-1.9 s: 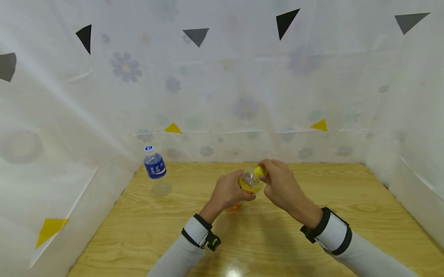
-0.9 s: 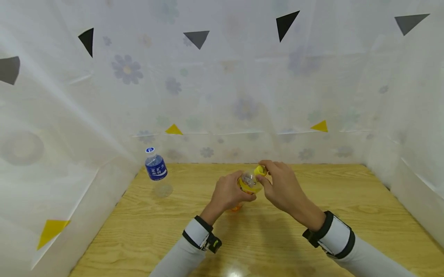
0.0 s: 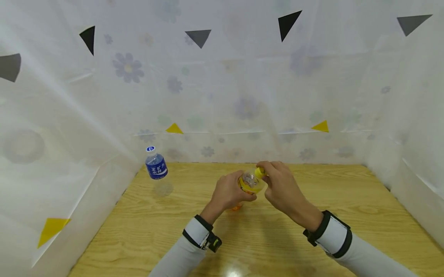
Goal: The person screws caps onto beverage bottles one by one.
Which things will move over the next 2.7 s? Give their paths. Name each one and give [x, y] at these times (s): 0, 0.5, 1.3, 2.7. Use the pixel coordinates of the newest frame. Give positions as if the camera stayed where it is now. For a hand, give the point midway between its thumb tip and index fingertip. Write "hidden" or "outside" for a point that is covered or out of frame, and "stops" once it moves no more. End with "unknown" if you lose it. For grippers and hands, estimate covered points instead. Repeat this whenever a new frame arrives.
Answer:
iced tea bottle with yellow label: [247, 188] [246, 189] [247, 188] [186, 173]
yellow bottle cap: [259, 172] [259, 172] [260, 171] [180, 149]
left hand: [255, 187] [255, 188] [255, 189] [187, 165]

